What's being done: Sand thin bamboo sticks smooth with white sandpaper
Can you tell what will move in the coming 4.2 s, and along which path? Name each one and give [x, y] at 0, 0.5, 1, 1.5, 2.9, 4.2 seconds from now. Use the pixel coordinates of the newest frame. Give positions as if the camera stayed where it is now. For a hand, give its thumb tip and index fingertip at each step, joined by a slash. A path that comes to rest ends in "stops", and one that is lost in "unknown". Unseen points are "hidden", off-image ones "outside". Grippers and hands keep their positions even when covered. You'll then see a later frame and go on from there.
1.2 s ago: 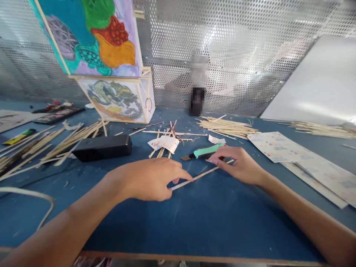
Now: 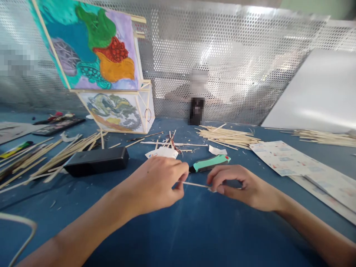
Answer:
thin bamboo stick: [197, 185] [209, 173] [212, 190] [204, 185] [194, 192] [195, 194]
small folded white sandpaper: [211, 189] [208, 194] [210, 213] [211, 176] [207, 179] [206, 182]
left hand: [176, 183]/[178, 185] [186, 160]/[188, 152] [205, 160]/[209, 167] [204, 190]/[205, 187] [179, 196]/[183, 205] [184, 204]/[186, 214]
right hand: [217, 187]/[214, 195] [215, 192]/[209, 200] [216, 209]/[210, 214] [217, 175]/[208, 175] [214, 181]/[206, 181] [213, 190]/[202, 190]

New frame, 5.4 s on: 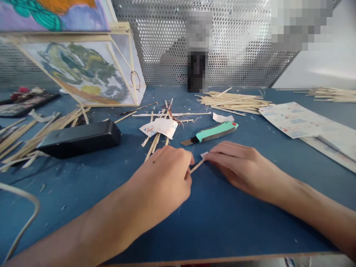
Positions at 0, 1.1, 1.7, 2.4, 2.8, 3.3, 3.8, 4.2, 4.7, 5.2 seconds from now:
thin bamboo stick: [194, 168] [203, 164] [203, 163] [191, 151] [205, 163] [207, 162] [213, 157] [207, 162] [206, 164] [205, 164]
small folded white sandpaper: [205, 156] [213, 151] [213, 150] [237, 128] [219, 150] [222, 146] [206, 163] [224, 143] [217, 153] [218, 152]
left hand: [180, 173]/[186, 180] [189, 169]/[188, 180] [190, 169]/[188, 180] [182, 161]/[178, 170] [200, 166]/[199, 172] [200, 167]/[198, 177] [201, 167]/[197, 176] [200, 168]/[196, 177] [200, 168]/[198, 178] [197, 169]/[195, 178]
right hand: [219, 161]/[205, 160] [222, 164]/[207, 161] [222, 166]/[205, 162] [243, 132]/[236, 130] [234, 152]/[222, 151] [227, 157]/[215, 157] [225, 165]/[211, 168] [233, 147]/[222, 149] [233, 156]/[218, 155] [234, 155]/[220, 153]

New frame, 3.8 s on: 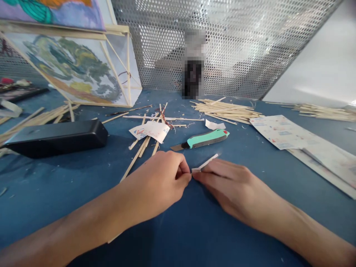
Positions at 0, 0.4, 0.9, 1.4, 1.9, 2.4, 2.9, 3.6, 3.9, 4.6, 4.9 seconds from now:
thin bamboo stick: [202, 165] [197, 170] [196, 172] [194, 172] [196, 171] [195, 170] [199, 169] stops
small folded white sandpaper: [196, 171] [215, 151] [208, 160] [208, 159] [221, 153] [206, 159] [204, 164] [203, 165] [206, 160] [215, 155] [212, 158]
left hand: [190, 174]/[185, 184] [189, 176]/[184, 186] [188, 176]/[186, 186] [185, 176]/[183, 186] [186, 175]/[183, 186] [185, 173]/[183, 182] [186, 178]/[187, 193] [183, 175]/[183, 186] [181, 175]/[183, 186] stops
right hand: [214, 174]/[200, 176] [223, 155]/[213, 156] [224, 165]/[209, 163] [225, 163]/[211, 160] [229, 164]/[212, 163] [220, 166]/[206, 161] [220, 170]/[207, 165] [222, 172]/[207, 167] [225, 169]/[209, 164] stops

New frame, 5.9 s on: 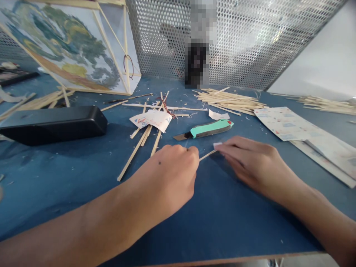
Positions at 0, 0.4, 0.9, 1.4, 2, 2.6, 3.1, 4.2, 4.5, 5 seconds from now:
small folded white sandpaper: [217, 145] [207, 162] [209, 157] [219, 149] [204, 160] [208, 157] [223, 145] [207, 156] [210, 161] [212, 160]
left hand: [183, 166]/[186, 175] [184, 167]/[187, 178] [180, 175]/[192, 187] [191, 169]/[192, 187] [191, 165]/[186, 181] [191, 165]/[187, 180] [191, 165]/[188, 181] [186, 164]/[190, 173] [181, 167]/[183, 178] [173, 170]/[184, 178]
right hand: [226, 157]/[211, 157] [225, 155]/[212, 158] [224, 162]/[211, 161] [224, 163]/[211, 162] [220, 169]/[207, 174] [224, 163]/[213, 167] [227, 157]/[218, 160] [220, 170]/[208, 170] [216, 164]/[211, 168] [218, 162]/[213, 165]

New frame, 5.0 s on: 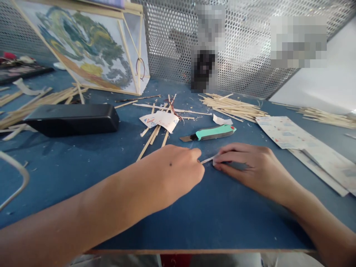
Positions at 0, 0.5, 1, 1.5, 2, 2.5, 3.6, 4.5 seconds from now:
thin bamboo stick: [205, 162] [202, 162] [203, 161] [202, 162] [204, 160] [206, 160] [206, 159] [196, 167]
small folded white sandpaper: [215, 161] [208, 159] [209, 158] [207, 157] [208, 158] [208, 158] [210, 165] [215, 179]
left hand: [179, 168]/[189, 176] [180, 171]/[189, 177] [185, 174]/[189, 180] [181, 175]/[188, 182] [183, 172]/[187, 180] [180, 171]/[187, 179] [183, 169]/[193, 173] [190, 157]/[189, 158]
right hand: [220, 163]/[216, 166] [213, 163]/[208, 162] [211, 167]/[207, 165] [214, 162]/[207, 163] [222, 167]/[206, 163] [228, 167]/[212, 162] [230, 172]/[214, 171] [223, 157]/[218, 160]

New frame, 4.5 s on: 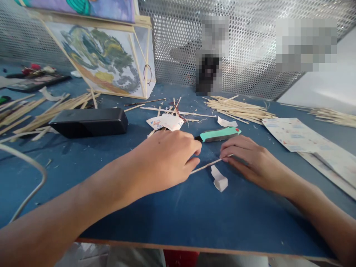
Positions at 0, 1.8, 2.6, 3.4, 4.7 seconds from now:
thin bamboo stick: [200, 168] [248, 130] [219, 131] [217, 135] [212, 136]
left hand: [195, 158]/[194, 159] [196, 124]/[210, 129] [200, 130]/[198, 132] [201, 133]/[197, 135] [194, 130]/[192, 132]
right hand: [228, 159]/[223, 162] [289, 135]/[304, 142] [254, 135]/[251, 136] [248, 138]/[244, 139] [240, 144]/[237, 147]

